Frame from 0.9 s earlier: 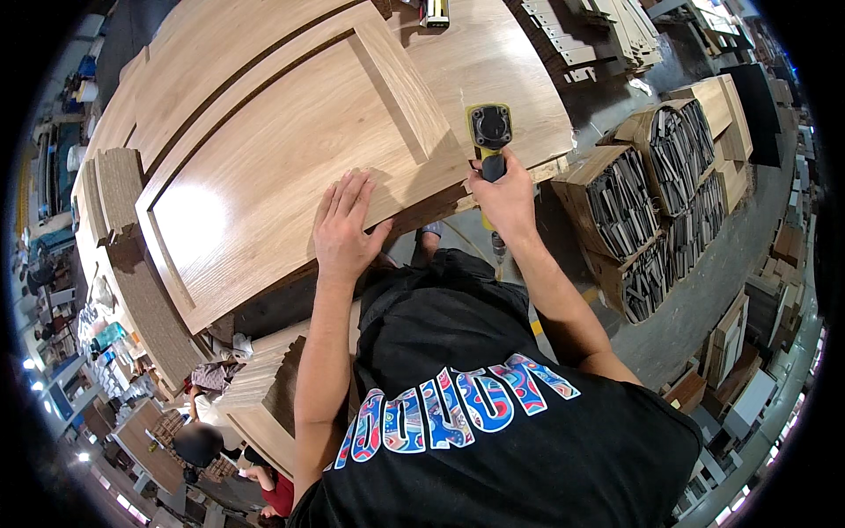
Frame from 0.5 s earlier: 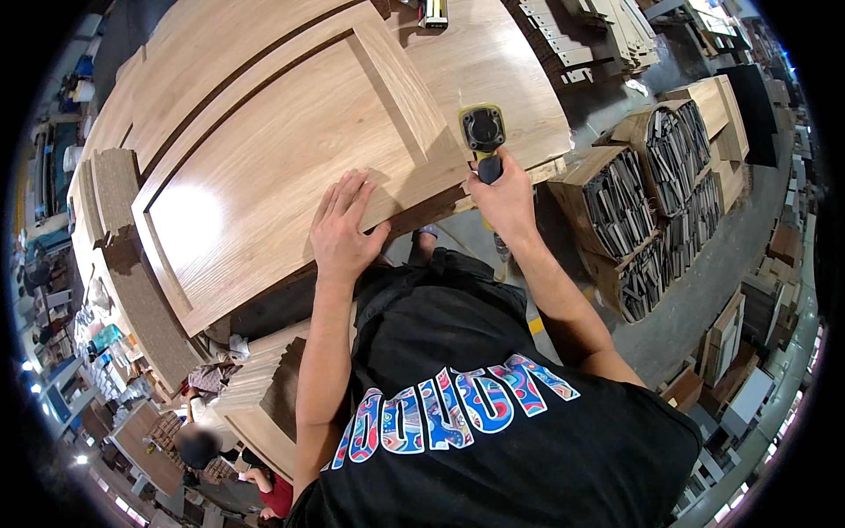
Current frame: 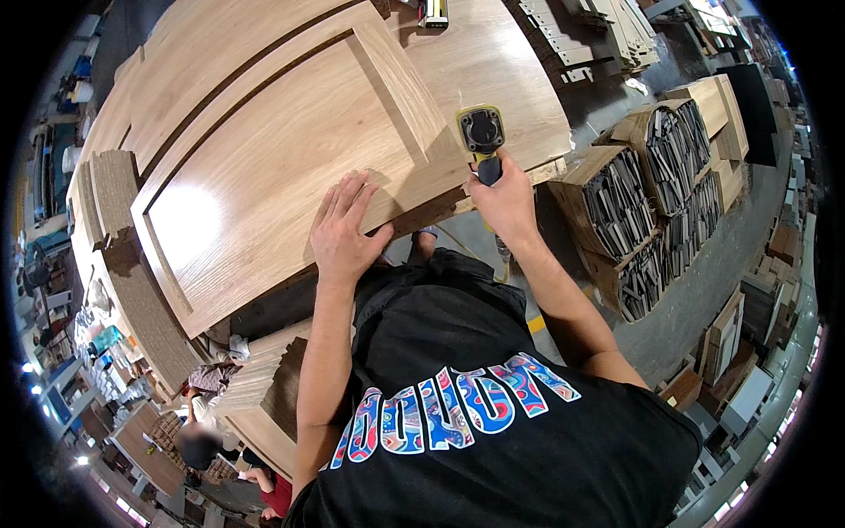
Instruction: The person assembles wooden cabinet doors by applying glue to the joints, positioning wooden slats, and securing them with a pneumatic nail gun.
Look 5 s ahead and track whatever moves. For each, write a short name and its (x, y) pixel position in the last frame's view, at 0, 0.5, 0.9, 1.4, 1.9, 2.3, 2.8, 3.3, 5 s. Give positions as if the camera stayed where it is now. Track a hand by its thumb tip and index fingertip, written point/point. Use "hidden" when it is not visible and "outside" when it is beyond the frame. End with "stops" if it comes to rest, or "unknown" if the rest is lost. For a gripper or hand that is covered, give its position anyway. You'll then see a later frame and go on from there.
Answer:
yellow pneumatic nail gun: (485, 145) (497, 146) (517, 171) (506, 180) (492, 185) (462, 200) (409, 215) (393, 224) (285, 282)
left hand: (383, 224)/(375, 186) (385, 223)/(375, 185) (393, 226)/(378, 188) (395, 226)/(382, 186) (398, 227)/(383, 185) (401, 226)/(384, 186) (314, 268)/(297, 232) (284, 285)/(268, 253) (233, 311)/(209, 280)
right hand: (473, 176)/(484, 150) (482, 176)/(491, 153) (512, 213)/(505, 196) (505, 223)/(496, 205) (491, 228)/(494, 217) (461, 246)/(464, 232) (413, 263)/(417, 248) (397, 270)/(399, 253) (291, 316)/(303, 295)

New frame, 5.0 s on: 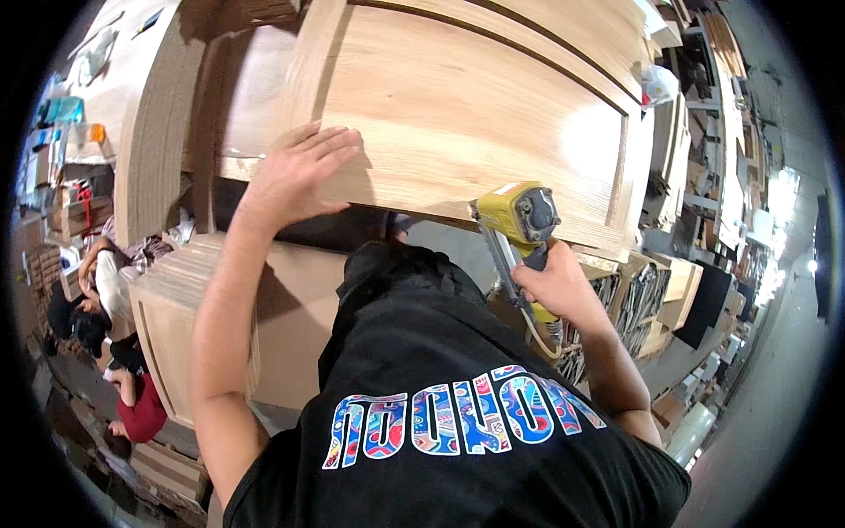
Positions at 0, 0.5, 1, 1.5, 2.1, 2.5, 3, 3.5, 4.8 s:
yellow pneumatic nail gun: (522, 234) (475, 222) (475, 224) (423, 207) (421, 192) (376, 183) (351, 176) (339, 166) (618, 190)
left hand: (336, 200)/(358, 146) (339, 198)/(353, 161) (344, 205)/(354, 163) (343, 203)/(358, 162) (331, 195)/(331, 145) (302, 195)/(294, 166) (301, 194)/(295, 171) (302, 196)/(295, 168) (430, 219)/(446, 176)
right hand: (519, 268)/(516, 253) (466, 264)/(458, 239) (463, 268)/(458, 249) (416, 251)/(421, 246) (422, 245)/(426, 225) (375, 236)/(386, 227) (352, 225)/(360, 207) (352, 219)/(352, 193) (604, 211)/(628, 201)

